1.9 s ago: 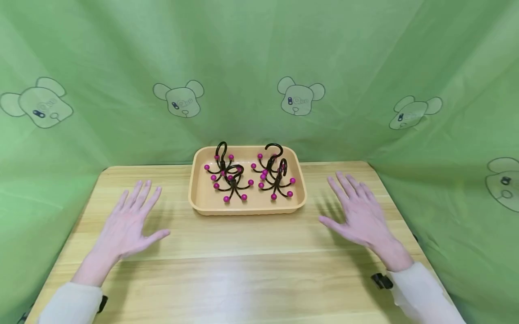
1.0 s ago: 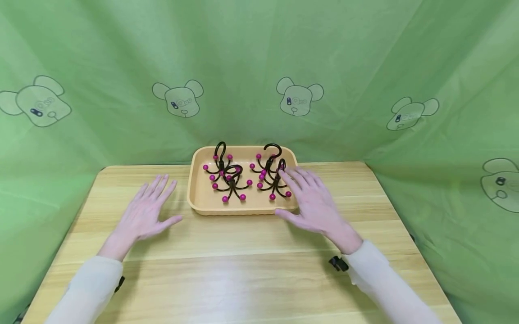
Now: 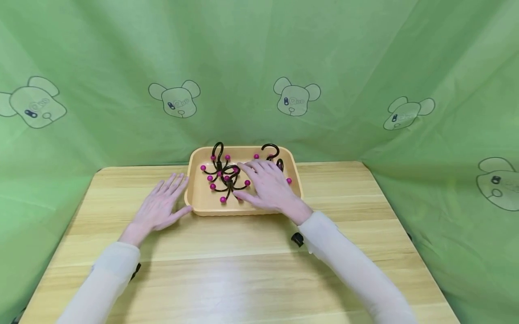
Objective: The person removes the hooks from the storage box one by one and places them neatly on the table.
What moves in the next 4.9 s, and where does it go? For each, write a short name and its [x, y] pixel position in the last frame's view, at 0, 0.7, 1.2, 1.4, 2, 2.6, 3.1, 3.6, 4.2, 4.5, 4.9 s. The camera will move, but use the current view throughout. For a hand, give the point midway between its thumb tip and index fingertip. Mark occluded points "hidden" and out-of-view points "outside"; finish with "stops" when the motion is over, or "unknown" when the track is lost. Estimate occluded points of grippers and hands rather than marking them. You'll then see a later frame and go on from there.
black multi-arm hook with pink ball tips: [230, 184] [230, 184] [230, 184] [230, 184] [230, 184] [231, 184] [230, 184] [229, 183] [230, 191] [228, 203] [227, 215]
right hand: [250, 178] [237, 169] [239, 166] [239, 166] [241, 166] [242, 166] [242, 164] [242, 166] [242, 174] [241, 185] [239, 199]

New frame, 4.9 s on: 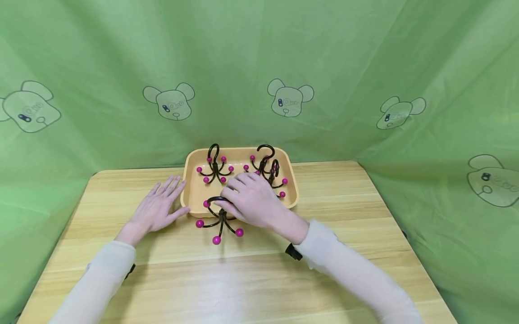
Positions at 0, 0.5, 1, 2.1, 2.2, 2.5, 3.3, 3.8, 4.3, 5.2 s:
black multi-arm hook with pink ball tips: [222, 216] [212, 237] [198, 254] [183, 266] stops
right hand: [234, 199] [223, 219] [206, 237] [187, 252] [186, 253] [185, 254] [195, 246] [221, 223] [245, 205] [273, 177]

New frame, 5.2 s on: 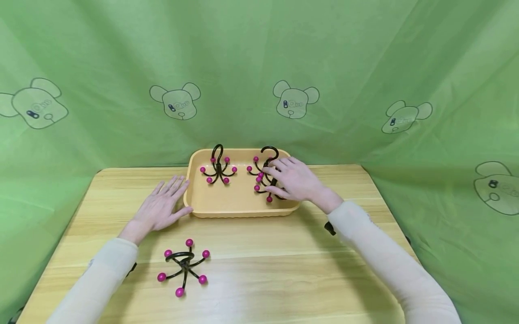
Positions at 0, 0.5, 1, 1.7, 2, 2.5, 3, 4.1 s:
right hand: [277, 178] [284, 171] [287, 171] [288, 170] [288, 169] [291, 167] stops

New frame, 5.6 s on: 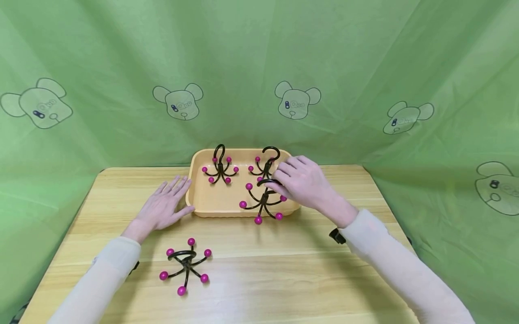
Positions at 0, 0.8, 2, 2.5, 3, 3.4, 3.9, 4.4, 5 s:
black multi-arm hook with pink ball tips: [264, 199] [254, 223] [243, 252] [240, 257] stops
right hand: [284, 181] [271, 206] [257, 239] [253, 245] [252, 246] [252, 243] [252, 243] [254, 235] [253, 204]

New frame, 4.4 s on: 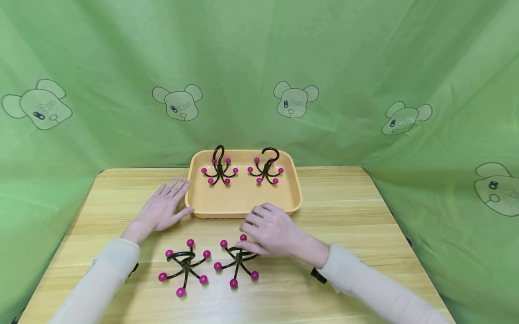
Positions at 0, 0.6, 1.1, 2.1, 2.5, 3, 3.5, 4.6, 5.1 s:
black multi-arm hook with pink ball tips: [220, 169] [220, 169] [220, 169] [220, 169] [220, 169] [220, 169] [221, 170] [222, 177] [223, 180]
right hand: [252, 236] [252, 204] [249, 186] [232, 157] [231, 152] [228, 153] [229, 153] [230, 159] [234, 164]

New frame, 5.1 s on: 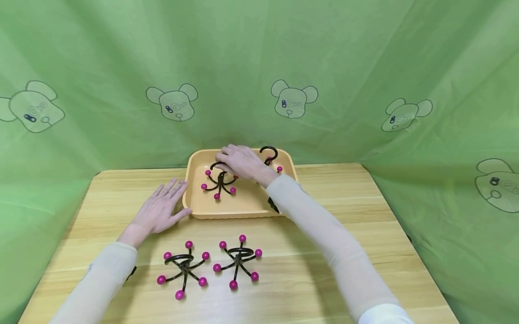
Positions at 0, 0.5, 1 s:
black multi-arm hook with pink ball tips: [221, 181] [226, 183] [232, 183]
right hand: [231, 164] [236, 169] [243, 167]

